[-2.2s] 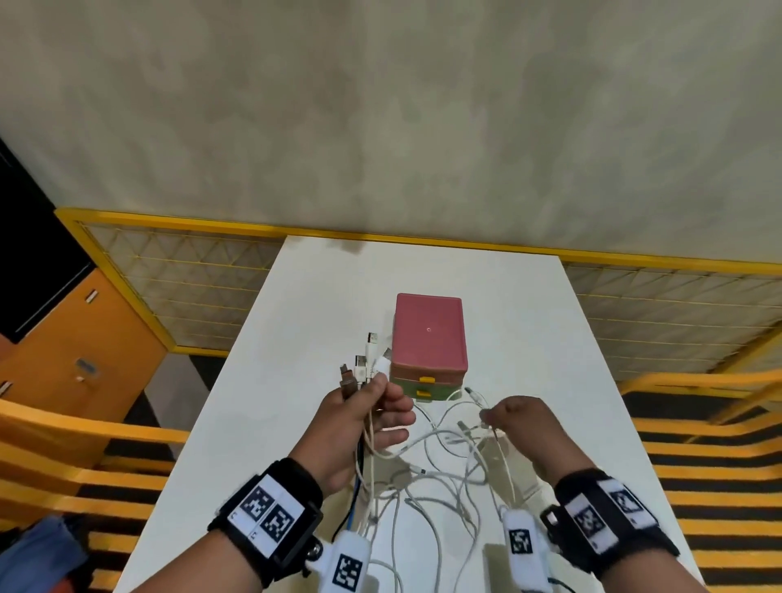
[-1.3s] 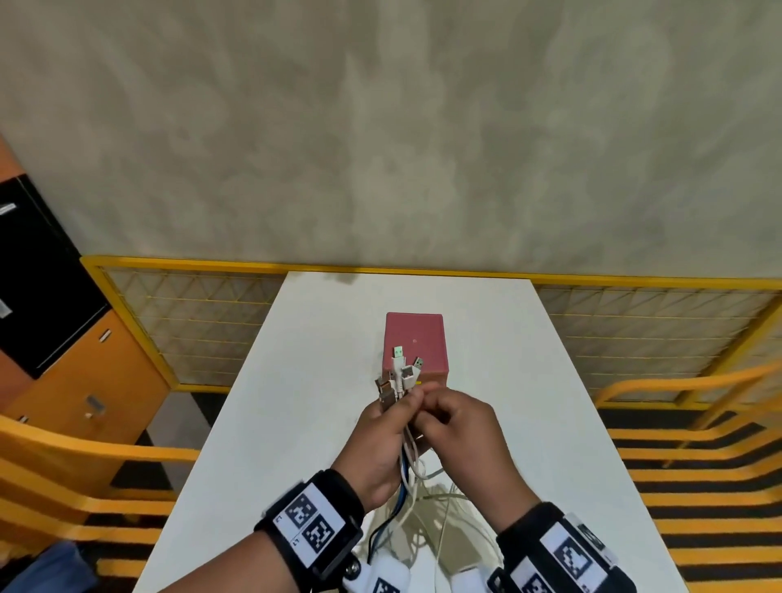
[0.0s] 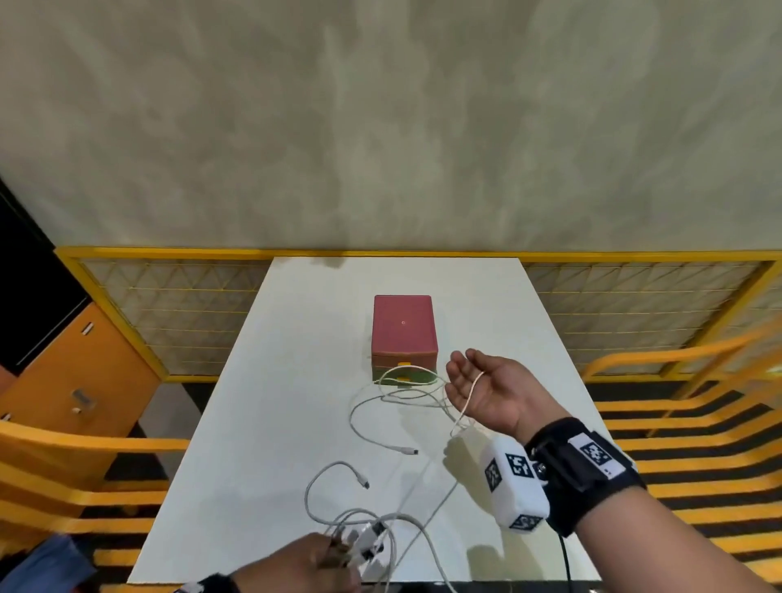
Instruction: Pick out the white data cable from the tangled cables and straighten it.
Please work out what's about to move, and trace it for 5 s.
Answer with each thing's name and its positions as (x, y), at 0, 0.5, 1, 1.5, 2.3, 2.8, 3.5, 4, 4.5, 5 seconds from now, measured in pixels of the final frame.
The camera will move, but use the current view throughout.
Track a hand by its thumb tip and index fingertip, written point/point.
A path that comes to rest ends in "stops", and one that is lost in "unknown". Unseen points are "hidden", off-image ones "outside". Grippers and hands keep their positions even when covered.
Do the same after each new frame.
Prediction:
bundle of white and blue data cables: (367, 542) (393, 458) (367, 530) (323, 471) (366, 541) (327, 515) (368, 470) (368, 452) (396, 429) (374, 433)
white data cable: (464, 410) (422, 488) (448, 395) (424, 394) (446, 380) (474, 459) (482, 444) (456, 422) (439, 441) (406, 438)
left hand: (364, 558)/(354, 575) (419, 428)/(412, 424) (371, 561)/(366, 550) (345, 380)/(319, 409) (355, 591)/(339, 592) (323, 486)/(320, 481) (378, 382)/(388, 410) (376, 366)/(397, 374) (409, 354)/(428, 352) (387, 350)/(404, 364)
right hand: (470, 358)/(466, 354) (413, 402)/(384, 407) (456, 357)/(448, 354) (434, 381)/(425, 382) (452, 341)/(444, 339) (454, 478)/(450, 494) (509, 483)/(484, 467) (454, 400)/(453, 395) (413, 353)/(396, 332) (425, 379)/(409, 421)

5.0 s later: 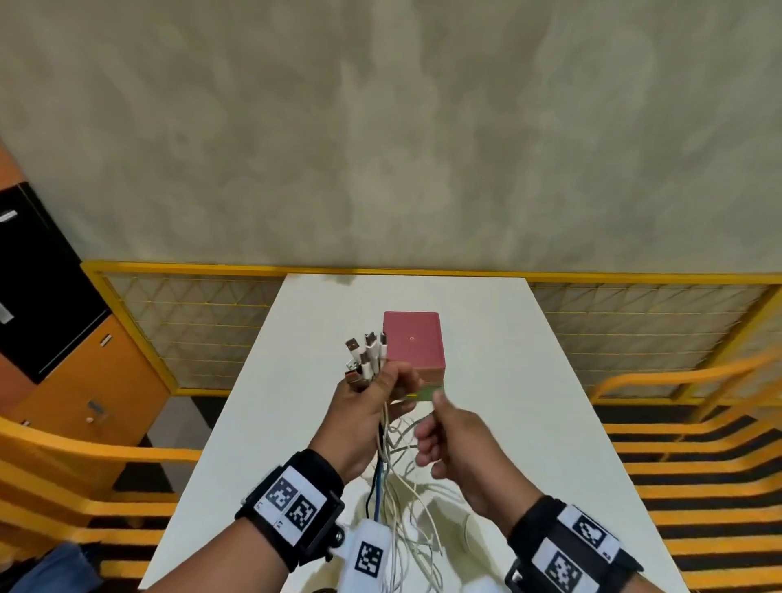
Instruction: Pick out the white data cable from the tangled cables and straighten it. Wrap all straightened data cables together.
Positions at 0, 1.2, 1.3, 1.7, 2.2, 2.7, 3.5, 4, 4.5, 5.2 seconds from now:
bundle of white and blue data cables: (385, 440) (334, 485) (366, 471) (395, 484) (350, 530) (376, 483) (404, 425) (378, 421) (348, 425) (397, 404)
white data cable: (415, 446) (460, 435) (437, 438) (440, 414) (498, 444) (467, 570) hidden hidden hidden hidden
left hand: (398, 361)/(414, 375) (355, 436)/(344, 455) (394, 419)/(393, 416) (423, 470)/(432, 448) (360, 515)/(351, 508) (401, 398)/(373, 398) (440, 360)/(446, 353) (425, 374)/(448, 393) (371, 336)/(438, 406) (395, 352)/(421, 370)
right hand: (433, 391)/(418, 431) (465, 376)/(449, 377) (441, 385)/(420, 387) (430, 388)/(414, 388) (505, 387)/(493, 388) outside (384, 448)/(385, 406) (376, 458)/(360, 463) (402, 450)/(391, 448) (407, 448)/(405, 438)

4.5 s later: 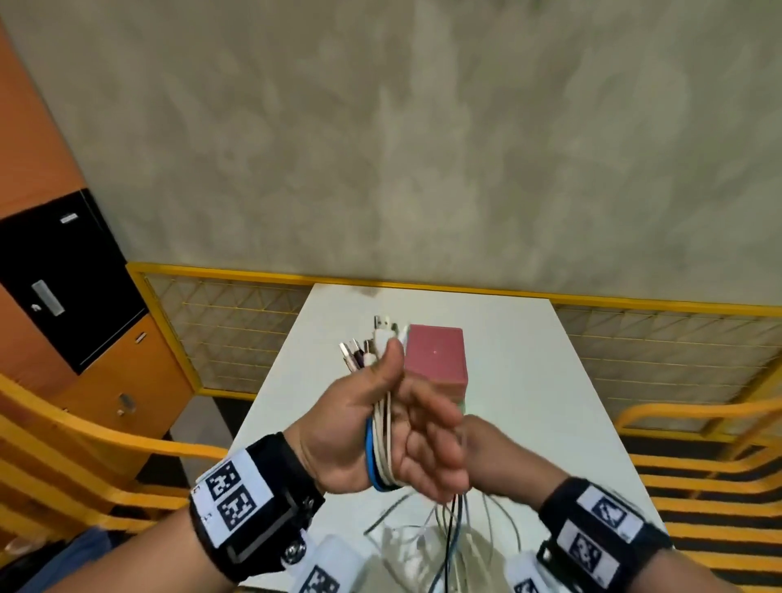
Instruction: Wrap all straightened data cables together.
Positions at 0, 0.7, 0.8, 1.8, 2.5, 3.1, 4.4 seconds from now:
bundle of white and blue data cables: (382, 428) (430, 411) (427, 407) (428, 470) (420, 396) (416, 402) (414, 393)
left hand: (414, 343)/(475, 412) (433, 360)/(453, 380) (448, 358)/(458, 359) (477, 474)/(480, 525) (447, 364)/(451, 389) (431, 364)/(437, 359) (435, 420)/(430, 415)
right hand: (428, 458)/(418, 456) (437, 455)/(435, 444) (430, 468)/(423, 453) (457, 483)/(467, 488) (423, 436)/(418, 364) (421, 483)/(424, 474) (441, 406)/(420, 387)

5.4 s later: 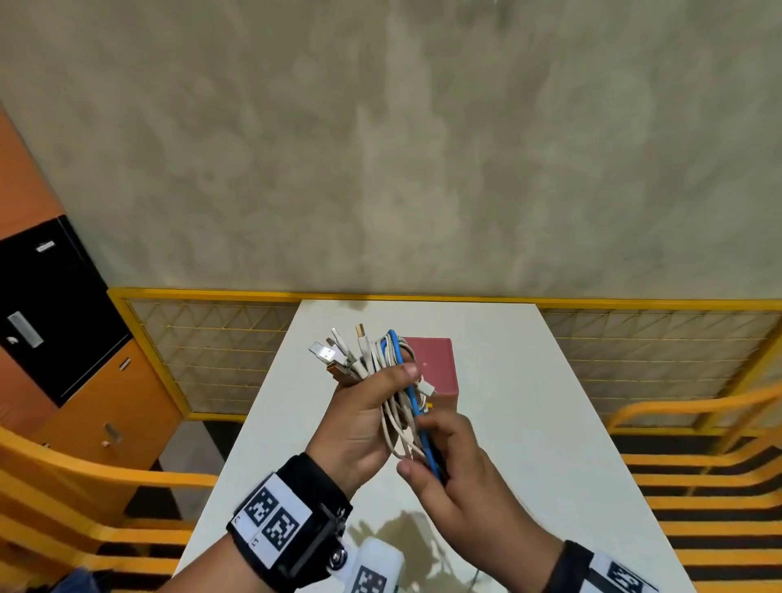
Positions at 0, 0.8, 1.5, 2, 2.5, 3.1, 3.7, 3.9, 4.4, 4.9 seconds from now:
bundle of white and blue data cables: (393, 397) (370, 391) (425, 444) (438, 494) (445, 482) (442, 449) (438, 460) (444, 470) (399, 403) (422, 454)
left hand: (422, 376)/(418, 364) (373, 345)/(374, 360) (439, 419)/(423, 449) (468, 492)/(475, 491) (439, 477)/(467, 451) (448, 459)/(438, 406) (451, 448)/(460, 423) (456, 448)/(460, 419) (390, 381)/(390, 368) (415, 427)/(425, 420)
right hand: (399, 472)/(410, 434) (414, 476)/(415, 425) (439, 418)/(410, 434) (433, 446)/(424, 443) (437, 451)/(427, 431) (434, 446)/(426, 419) (449, 399)/(429, 394) (459, 393)/(450, 371) (462, 444)/(448, 477) (449, 426)/(421, 426)

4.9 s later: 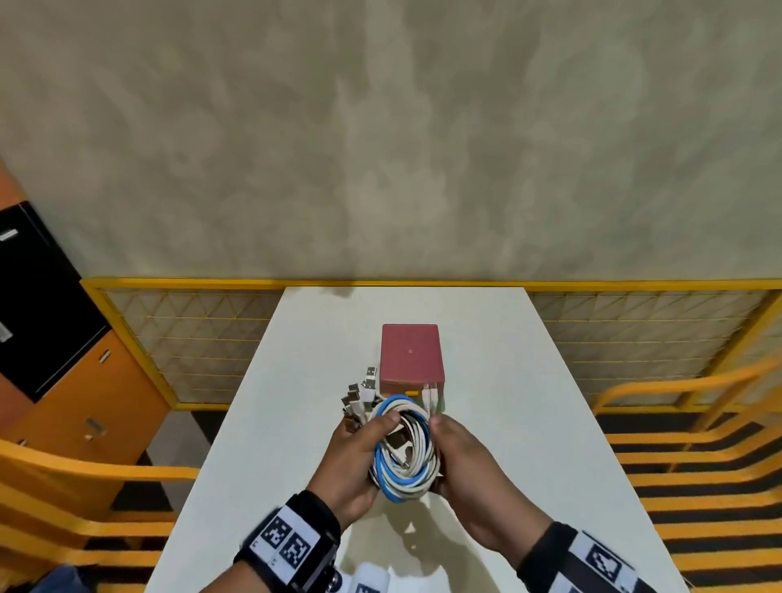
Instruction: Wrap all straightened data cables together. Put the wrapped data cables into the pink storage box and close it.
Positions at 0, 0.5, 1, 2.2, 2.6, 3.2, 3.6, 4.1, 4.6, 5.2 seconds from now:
bundle of white and blue data cables: (403, 446) (407, 481) (401, 488) (332, 431) (363, 438) (406, 426) (420, 424) (426, 421) (419, 420) (418, 410)
left hand: (397, 418)/(407, 410) (424, 454)/(429, 447) (411, 454)/(415, 443) (336, 404)/(349, 408) (368, 411)/(377, 417) (415, 404)/(417, 410) (442, 399)/(434, 427) (410, 374)/(405, 383) (394, 394)/(399, 403) (400, 394)/(403, 393)
right hand: (431, 417)/(402, 418) (429, 440)/(400, 441) (409, 436)/(411, 406) (410, 411)/(397, 414) (416, 438)/(410, 441) (431, 422)/(427, 448) (435, 418)/(432, 406) (439, 418)/(434, 411) (433, 415)/(431, 406) (423, 403)/(426, 389)

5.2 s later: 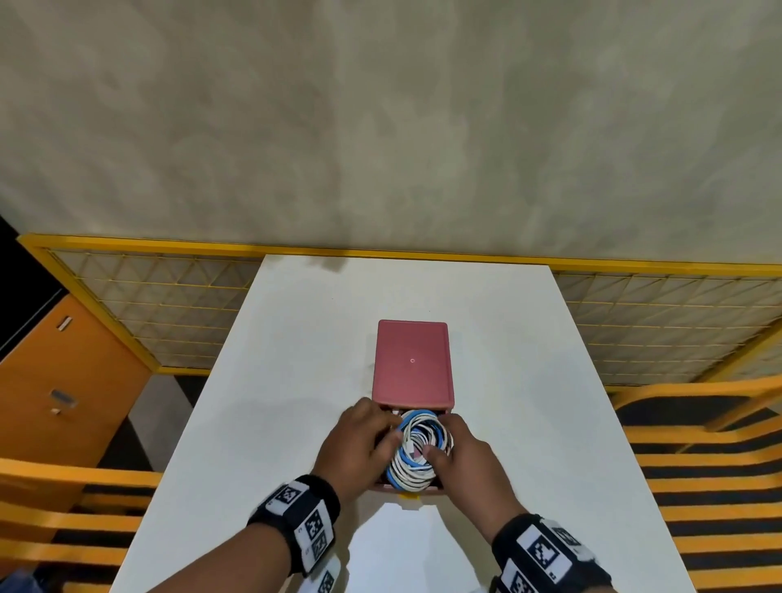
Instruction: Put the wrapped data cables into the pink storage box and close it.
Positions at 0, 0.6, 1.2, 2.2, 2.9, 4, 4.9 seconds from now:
bundle of white and blue data cables: (419, 450) (414, 449) (416, 445) (413, 443) (415, 442) (414, 428) (414, 428)
left hand: (397, 431)/(401, 424) (398, 425)/(372, 415) (400, 422)/(401, 429) (413, 412)/(401, 430) (416, 404)/(391, 423) (407, 473)/(386, 389) (379, 437)/(379, 412)
right hand: (426, 444)/(431, 420) (433, 434)/(447, 422) (458, 422)/(457, 433) (438, 414)/(443, 417) (411, 432)/(436, 397) (428, 469)/(442, 396) (456, 425)/(451, 431)

